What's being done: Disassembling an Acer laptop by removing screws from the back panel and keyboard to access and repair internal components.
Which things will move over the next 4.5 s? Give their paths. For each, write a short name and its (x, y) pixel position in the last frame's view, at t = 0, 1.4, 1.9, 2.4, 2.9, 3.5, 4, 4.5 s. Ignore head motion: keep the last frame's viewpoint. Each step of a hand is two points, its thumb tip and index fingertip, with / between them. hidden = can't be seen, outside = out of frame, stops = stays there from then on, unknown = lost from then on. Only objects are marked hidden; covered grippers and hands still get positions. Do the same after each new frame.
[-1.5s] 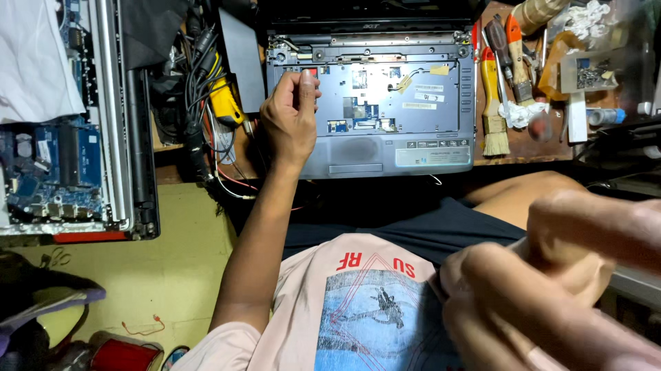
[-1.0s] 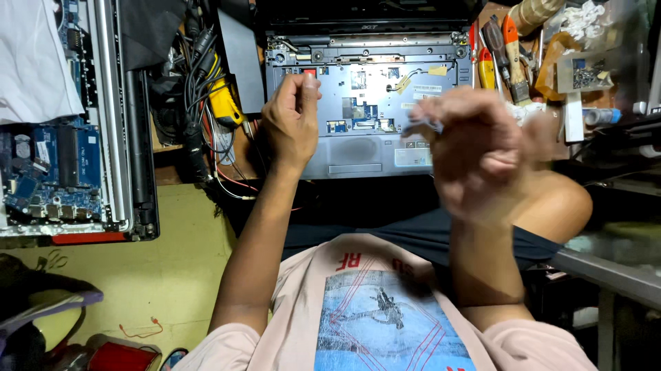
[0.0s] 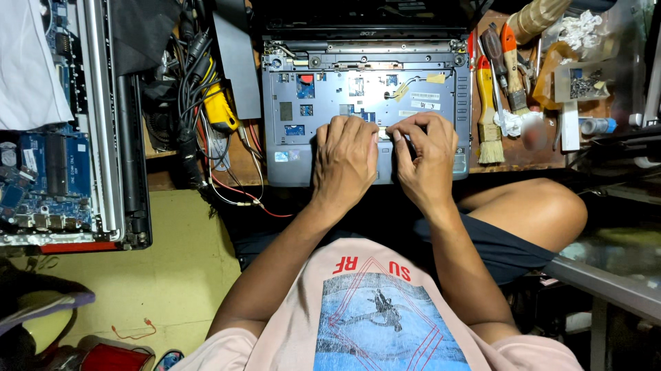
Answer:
red-handled long screwdriver: (471, 56) (471, 56) (471, 56) (471, 56) (471, 56) (471, 56) (471, 56) (556, 39)
small black pry tool: (409, 146) (408, 144) (407, 142) (406, 143) (407, 145) (445, 142) hidden hidden
left hand: (376, 136)/(377, 135) (374, 140)/(377, 138) (373, 142)/(379, 137) (374, 142)/(375, 140) (370, 139)/(375, 137) (369, 138)/(372, 135) (361, 134)/(366, 131) (312, 50)/(320, 46)
right hand: (395, 133)/(390, 130) (394, 133)/(393, 135) (391, 131)/(395, 135) (390, 132)/(395, 136) (386, 139)/(394, 134) (466, 115)/(459, 115) (485, 104)/(486, 114) (502, 77)/(499, 38)

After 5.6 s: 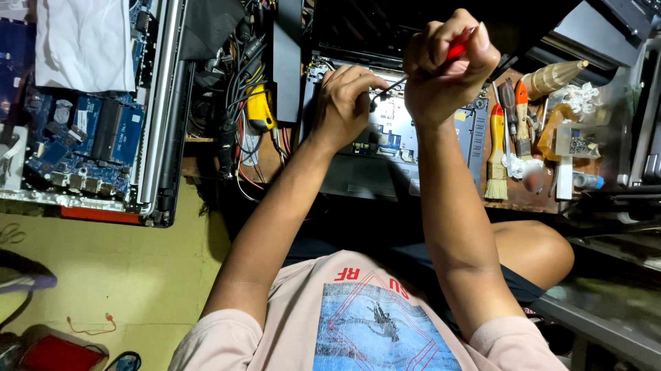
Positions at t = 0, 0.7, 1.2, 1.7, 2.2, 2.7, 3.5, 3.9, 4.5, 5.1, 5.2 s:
red-handled long screwdriver: (439, 57) (432, 42) (420, 40) (426, 37) (421, 40) (428, 51) (419, 58) (417, 52) (417, 64) (426, 64) (423, 65)
left hand: (358, 93)/(385, 87) (396, 84)/(401, 64) (394, 81)/(397, 73) (395, 78)/(397, 74) (393, 81)/(402, 68) (400, 83)/(398, 81) (401, 82)/(391, 90) (358, 68)/(367, 65) (352, 72)/(366, 68) (363, 74)/(371, 70) (365, 76)/(371, 73)
right hand: (484, 32)/(441, 57) (462, 6)/(438, 34) (441, 11)/(424, 28) outside/(435, 20) (464, 0)/(426, 4) (476, 38)/(419, 52) (395, 64)/(397, 71) (397, 67)/(394, 51) (394, 74)/(392, 69) stops

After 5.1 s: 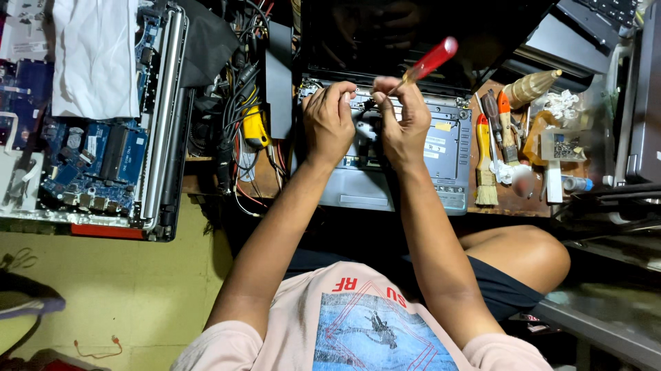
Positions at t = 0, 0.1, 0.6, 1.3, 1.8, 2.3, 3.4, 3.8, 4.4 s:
red-handled long screwdriver: (405, 81) (403, 82) (457, 71) (491, 87) (455, 150) (428, 148) (391, 136) (409, 139) (394, 142)
left hand: (348, 93)/(355, 89) (350, 94)/(356, 91) (374, 105)/(368, 101) (365, 95)/(365, 84) (361, 135)/(369, 125) (357, 156)/(370, 145) (375, 168)/(377, 163) (383, 165)/(389, 161) (376, 155)/(380, 159)
right hand: (378, 89)/(376, 80) (378, 92)/(373, 83) (426, 79)/(425, 68) (467, 86)/(457, 79) (433, 150)/(436, 148) (398, 148)/(401, 151) (403, 127)/(389, 126) (460, 121)/(410, 118) (444, 129)/(399, 126)

